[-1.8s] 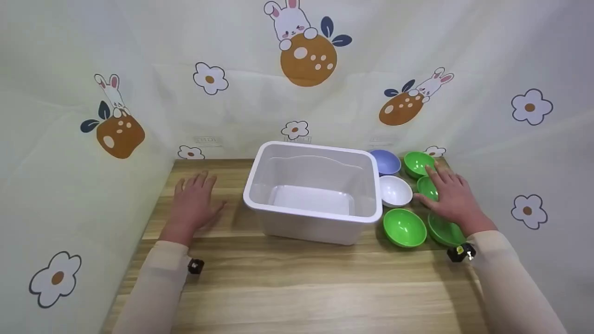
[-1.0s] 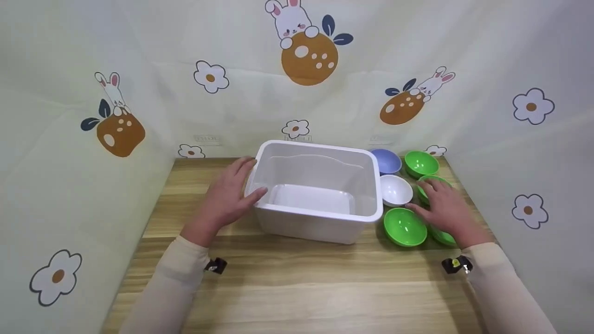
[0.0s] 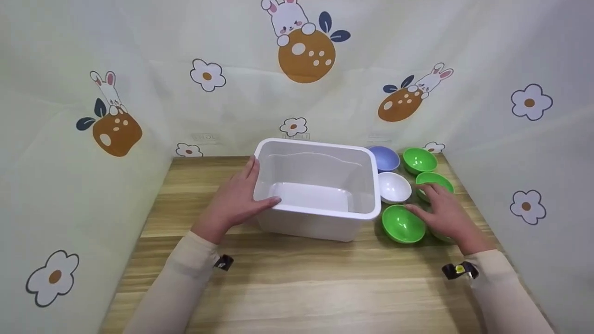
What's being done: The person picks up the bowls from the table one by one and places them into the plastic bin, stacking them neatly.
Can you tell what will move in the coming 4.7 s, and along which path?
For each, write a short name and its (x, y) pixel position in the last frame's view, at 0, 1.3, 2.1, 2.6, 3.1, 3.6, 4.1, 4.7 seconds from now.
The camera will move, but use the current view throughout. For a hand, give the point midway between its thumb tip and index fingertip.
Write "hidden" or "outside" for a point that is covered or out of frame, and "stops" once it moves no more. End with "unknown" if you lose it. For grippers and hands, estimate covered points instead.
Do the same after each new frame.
green plastic bowl: (445, 226) (445, 226) (446, 222) (451, 214) (439, 199) (426, 183) (410, 174) (395, 168)
right hand: (407, 200) (445, 219) (444, 220) (445, 215) (436, 198) (421, 182) (406, 175) (391, 170)

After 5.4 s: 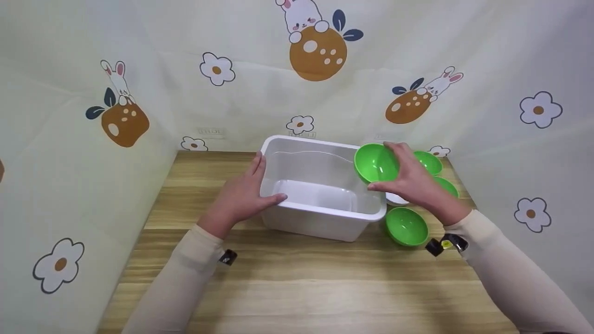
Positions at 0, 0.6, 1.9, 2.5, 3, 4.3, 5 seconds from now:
green plastic bowl: (377, 164) (355, 163) (310, 156) (295, 160) (291, 170) (285, 185) (287, 187)
right hand: (371, 168) (351, 167) (306, 160) (291, 165) (288, 174) (282, 187) (284, 189)

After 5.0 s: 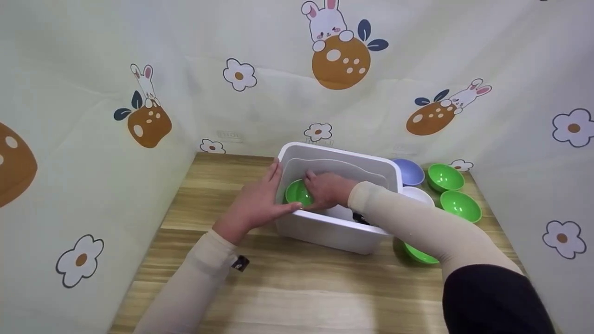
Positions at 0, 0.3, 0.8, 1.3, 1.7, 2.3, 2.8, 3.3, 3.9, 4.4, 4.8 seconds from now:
right hand: (299, 196) (298, 195) (299, 196) (304, 191) (319, 183) (358, 176) (401, 189) (415, 205) (422, 218) (424, 231) (419, 238)

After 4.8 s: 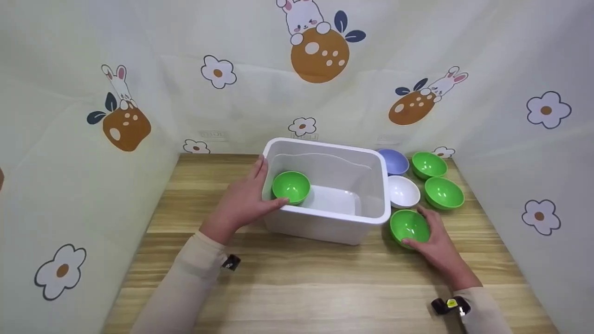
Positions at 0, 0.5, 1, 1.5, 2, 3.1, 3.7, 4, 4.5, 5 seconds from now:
green plastic bowl: (409, 229) (410, 228) (409, 229) (410, 226) (413, 221) (417, 202) (418, 191) (417, 186) (409, 175) (389, 168)
right hand: (406, 225) (405, 230) (405, 231) (405, 227) (407, 222) (413, 203) (415, 192) (412, 186) (403, 175) (384, 170)

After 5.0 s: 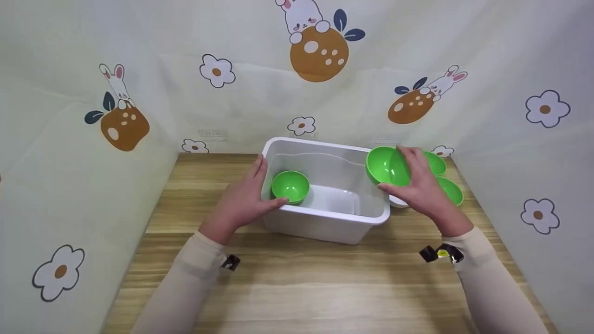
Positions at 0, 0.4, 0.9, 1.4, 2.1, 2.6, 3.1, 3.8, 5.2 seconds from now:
green plastic bowl: (389, 168) (376, 163) (363, 162) (347, 165) (328, 163) (313, 162) (303, 159) (295, 162) (286, 180)
right hand: (384, 169) (371, 166) (358, 165) (343, 168) (324, 166) (309, 165) (298, 163) (290, 166) (284, 183)

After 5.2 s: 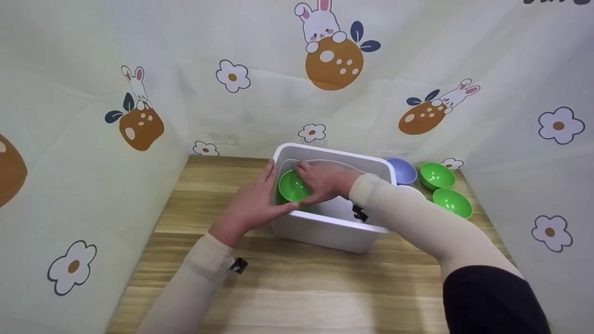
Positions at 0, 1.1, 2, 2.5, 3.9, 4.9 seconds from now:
right hand: (293, 188) (291, 193) (295, 191) (316, 175) (416, 191) (432, 201)

